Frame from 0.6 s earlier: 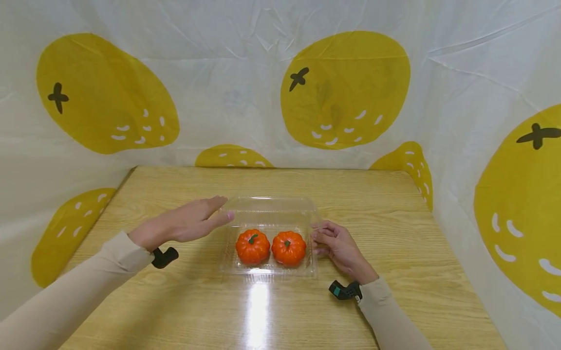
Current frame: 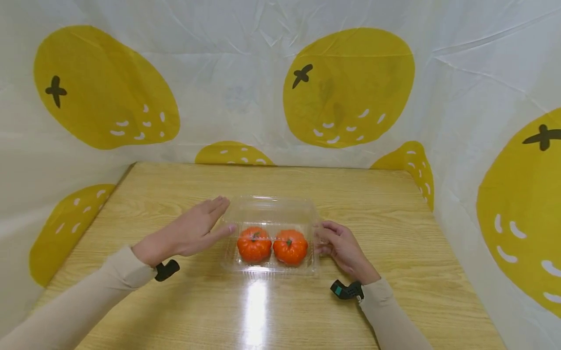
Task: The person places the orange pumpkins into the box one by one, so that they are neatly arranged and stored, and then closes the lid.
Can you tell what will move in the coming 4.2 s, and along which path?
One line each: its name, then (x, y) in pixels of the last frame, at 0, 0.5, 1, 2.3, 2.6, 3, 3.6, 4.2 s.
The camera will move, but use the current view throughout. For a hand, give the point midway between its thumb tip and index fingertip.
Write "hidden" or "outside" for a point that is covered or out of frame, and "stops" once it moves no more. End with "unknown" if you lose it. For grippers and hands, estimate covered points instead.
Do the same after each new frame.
left hand: (236, 214) (238, 219) (238, 225) (240, 239) (239, 240) (224, 235) (229, 265) (234, 271)
right hand: (320, 230) (321, 229) (321, 228) (322, 264) (318, 270) stops

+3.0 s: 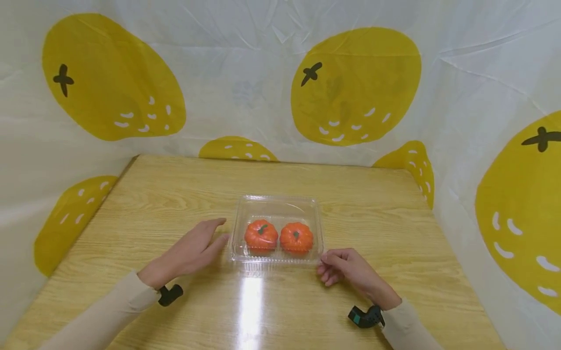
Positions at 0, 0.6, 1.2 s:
left hand: (232, 229) (236, 259) (241, 265)

